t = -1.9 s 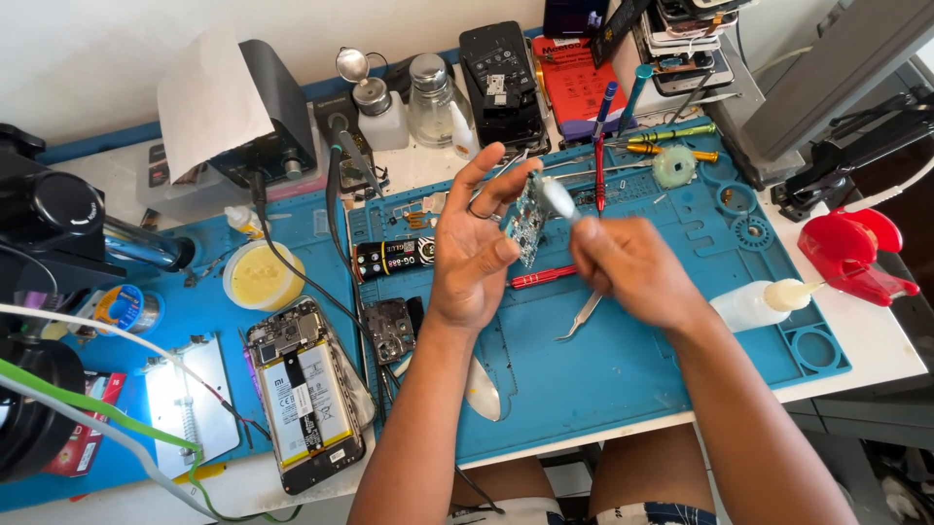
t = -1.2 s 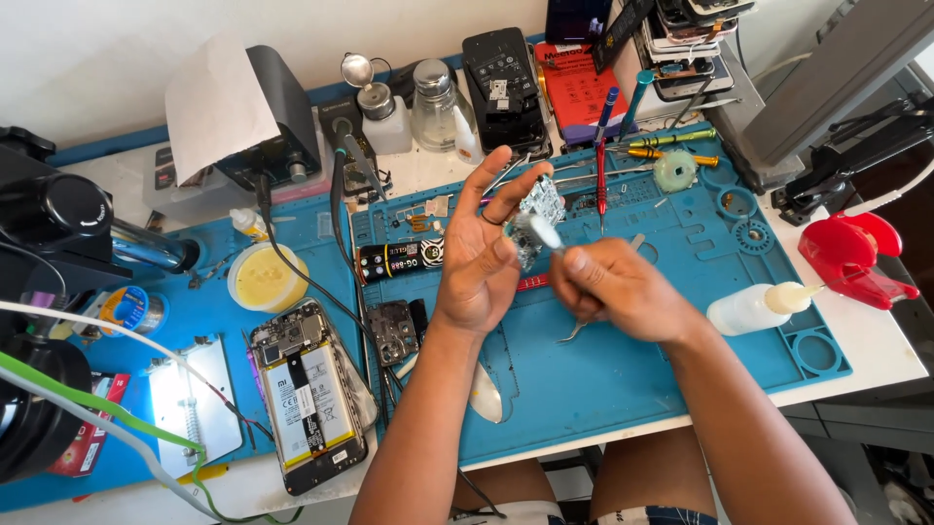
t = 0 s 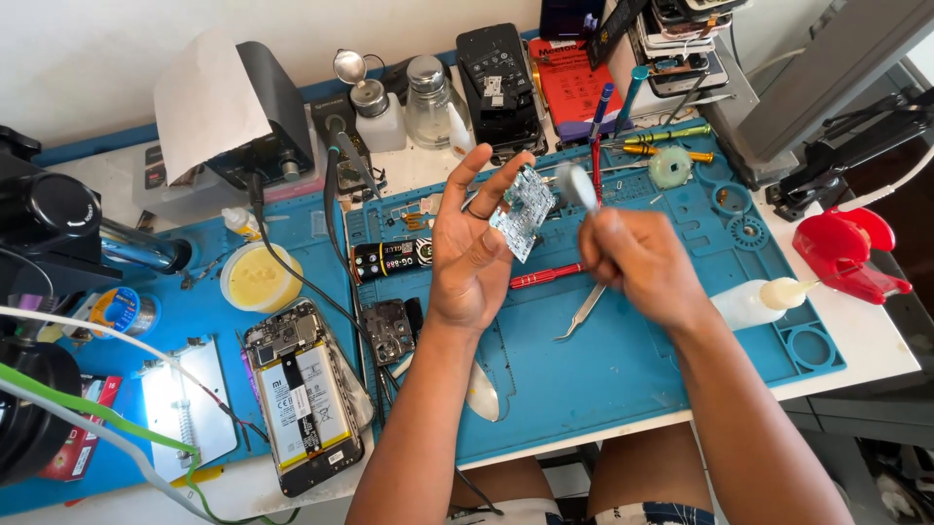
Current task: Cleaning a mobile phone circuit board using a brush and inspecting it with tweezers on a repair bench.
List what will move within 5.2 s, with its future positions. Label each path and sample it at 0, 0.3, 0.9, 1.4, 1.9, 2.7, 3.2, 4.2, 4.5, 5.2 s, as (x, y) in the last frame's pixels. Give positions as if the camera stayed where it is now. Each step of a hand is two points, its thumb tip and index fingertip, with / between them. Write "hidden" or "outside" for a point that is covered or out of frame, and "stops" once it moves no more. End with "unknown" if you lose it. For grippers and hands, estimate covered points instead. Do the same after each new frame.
phone circuit board: (522, 211) (514, 213) (523, 215) (510, 203) (517, 215) (525, 213) (517, 212) (513, 209) (532, 210) (505, 223)
white and green toothbrush: (591, 206) (595, 200) (596, 189) (544, 231) (589, 202) (581, 225) (556, 218) (549, 227) (548, 232) (641, 216)
left hand: (494, 234)/(483, 151) (486, 234)/(473, 149) (496, 237)/(483, 152) (483, 233)/(475, 150) (481, 230)/(491, 151) (501, 226)/(495, 157) (498, 223)/(490, 167) (485, 232)/(488, 168) (492, 231)/(509, 174) (452, 228)/(493, 161)
right hand: (598, 207)/(587, 262) (604, 202)/(586, 255) (604, 198)/(593, 249) (558, 236)/(568, 278) (596, 208)/(610, 251) (584, 228)/(601, 266) (560, 222)/(580, 264) (556, 230)/(572, 267) (556, 235)/(576, 273) (659, 216)/(609, 253)

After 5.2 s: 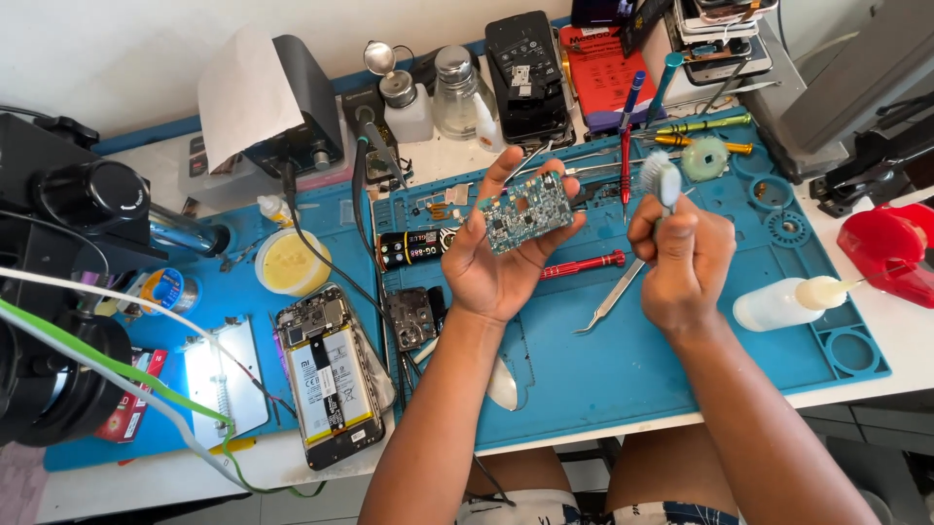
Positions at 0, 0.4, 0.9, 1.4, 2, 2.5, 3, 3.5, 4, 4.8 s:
phone circuit board: (527, 213) (530, 216) (535, 224) (549, 221) (576, 223) (579, 223) (581, 225) (553, 216) (533, 209) (538, 210)
white and green toothbrush: (667, 207) (680, 212) (675, 218) (650, 194) (667, 264) (669, 259) (681, 252) (679, 205) (591, 210) (556, 250)
left hand: (473, 217)/(517, 150) (475, 216)/(527, 154) (477, 231)/(531, 158) (513, 241)/(534, 151) (562, 247)/(552, 157) (566, 246)/(555, 155) (562, 247)/(557, 157) (510, 241)/(536, 152) (494, 235)/(514, 156) (495, 239)/(517, 161)
right hand: (686, 208)/(633, 245) (701, 219)/(639, 245) (696, 229)/(639, 249) (659, 205)/(632, 243) (578, 241)/(586, 221) (578, 238)/(584, 229) (579, 241)/(589, 236) (718, 212)/(635, 245) (608, 207)/(617, 264) (565, 244)/(594, 289)

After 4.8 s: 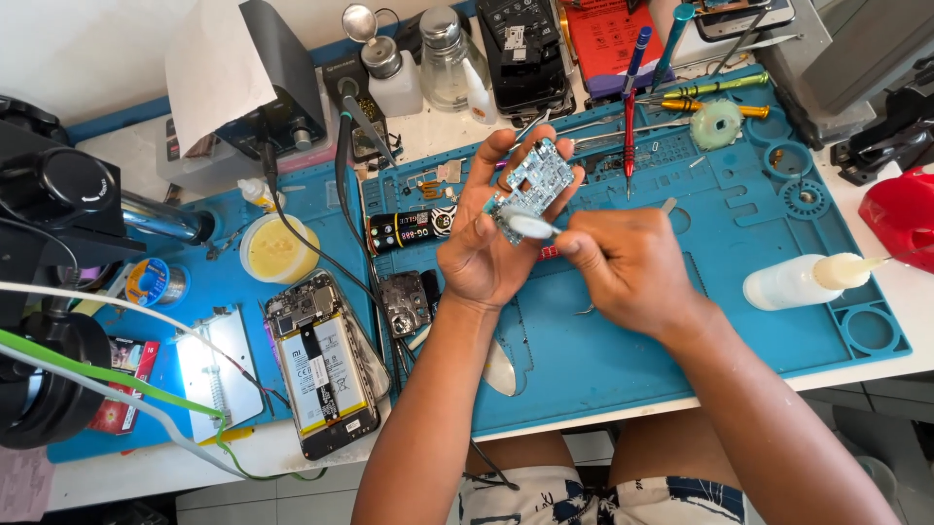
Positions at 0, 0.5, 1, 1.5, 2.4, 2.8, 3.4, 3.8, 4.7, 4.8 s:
phone circuit board: (531, 188) (529, 191) (533, 188) (582, 194) (600, 188) (569, 191) (534, 233) (493, 227) (506, 204) (510, 205)
white and green toothbrush: (552, 232) (591, 186) (560, 221) (728, 221) (662, 239) (711, 192) (664, 221) (675, 273) stops
left hand: (484, 222)/(508, 134) (488, 225)/(510, 133) (491, 223)/(507, 131) (566, 232)/(555, 147) (599, 236)/(576, 153) (547, 215)/(548, 132) (477, 245)/(544, 153) (437, 243)/(485, 151) (455, 216)/(503, 138) (460, 218)/(505, 137)
right hand: (561, 224)/(593, 272) (607, 182)/(623, 241) (572, 216)/(594, 262) (604, 205)/(632, 185) (617, 201)/(635, 182) (632, 201)/(672, 185) (654, 288)/(602, 253) (838, 304)/(829, 287) outside/(920, 236) (897, 271)/(920, 178)

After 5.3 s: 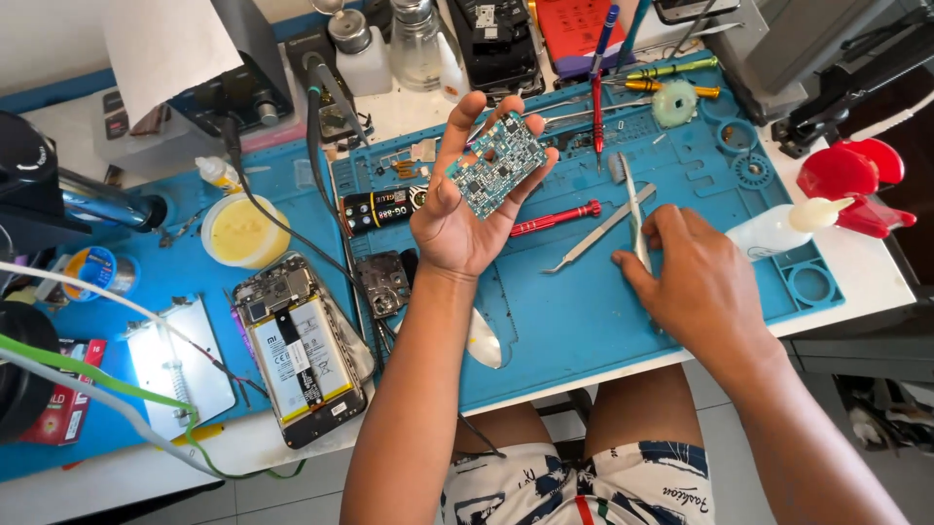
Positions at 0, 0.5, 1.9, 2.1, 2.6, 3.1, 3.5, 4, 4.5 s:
phone circuit board: (496, 165) (471, 158) (541, 201) (556, 213) (552, 212) (554, 211) (554, 209) (556, 208) (554, 187)
white and green toothbrush: (639, 233) (617, 185) stops
curved silver tweezers: (603, 229) (563, 241) (630, 255) (625, 269) (615, 266) (618, 262) (619, 261) (626, 262) (643, 200)
left hand: (454, 186)/(483, 101) (431, 180)/(457, 99) (487, 224)/(542, 127) (497, 235)/(561, 136) (494, 240)/(556, 134) (495, 238)/(557, 134) (495, 237)/(557, 134) (496, 235)/(559, 133) (498, 207)/(551, 116)
right hand: (621, 258)/(654, 244) (565, 236)/(564, 238) (630, 285)/(641, 245) (629, 297)/(639, 268) (617, 285)/(629, 262) (621, 281)/(629, 257) (622, 281)/(629, 254) (627, 276)/(632, 254) (680, 211)/(661, 200)

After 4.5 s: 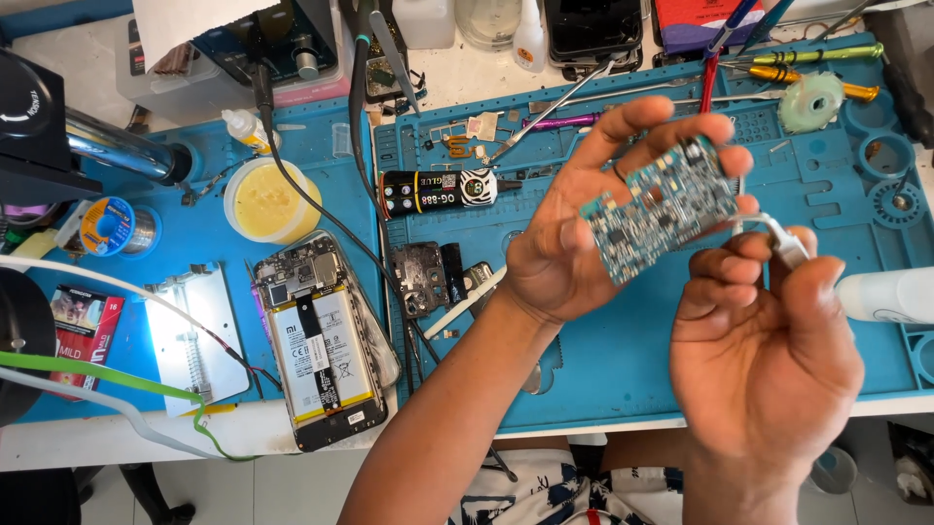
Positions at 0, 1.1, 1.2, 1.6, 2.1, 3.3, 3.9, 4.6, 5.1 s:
phone circuit board: (660, 210) (539, 119) (547, 122) (584, 134) (561, 117) (579, 132) (587, 132) (591, 140) (600, 143)
white and green toothbrush: (776, 241) (776, 241) (776, 241) (861, 231) (674, 146) (723, 186) (675, 246) (693, 217) (687, 224)
curved silver tweezers: (788, 251) (737, 161) stops
left hand: (587, 230)/(669, 111) (477, 151)/(518, 50) (488, 152)/(529, 54) (529, 153)/(571, 62) (526, 133)/(533, 47) (540, 154)/(561, 68) (527, 161)/(571, 58) (534, 162)/(579, 59) (546, 172)/(582, 59)
right hand: (825, 265)/(801, 245) (716, 263)/(750, 264) (701, 298)/(749, 278) (812, 268)/(853, 213) (680, 185)/(683, 149) (692, 208)/(700, 167) (658, 266)/(669, 218) (675, 236)/(678, 188) (669, 244)/(666, 203)

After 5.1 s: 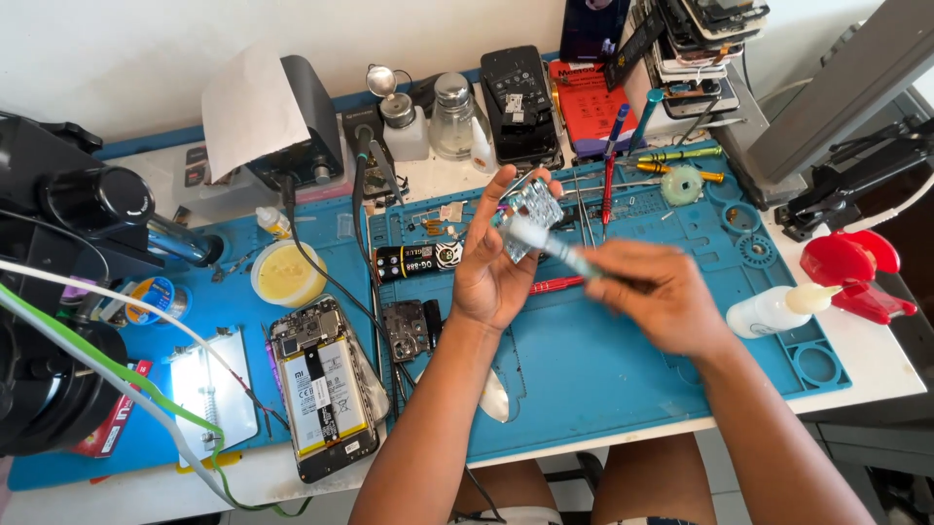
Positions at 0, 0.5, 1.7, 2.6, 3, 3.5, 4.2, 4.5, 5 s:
phone circuit board: (527, 217) (546, 225) (556, 224) (559, 227) (556, 230) (555, 229) (567, 232) (545, 223) (555, 235)
white and green toothbrush: (575, 260) (600, 245) (600, 235) (588, 271) (610, 232) (603, 237) (596, 266) (605, 236) (605, 245)
left hand: (489, 236)/(511, 166) (513, 238)/(528, 172) (538, 238)/(536, 177) (536, 247)/(540, 179) (536, 249)/(535, 185) (538, 244)/(536, 184) (544, 252)/(551, 189) (531, 240)/(529, 180) (539, 250)/(535, 173)
right hand: (587, 286)/(578, 255) (614, 245)/(613, 285) (616, 240)/(603, 280) (603, 276)/(602, 320) (626, 238)/(611, 279) (620, 247)/(609, 285) (613, 266)/(601, 308) (623, 243)/(609, 282) (624, 248)/(605, 286)

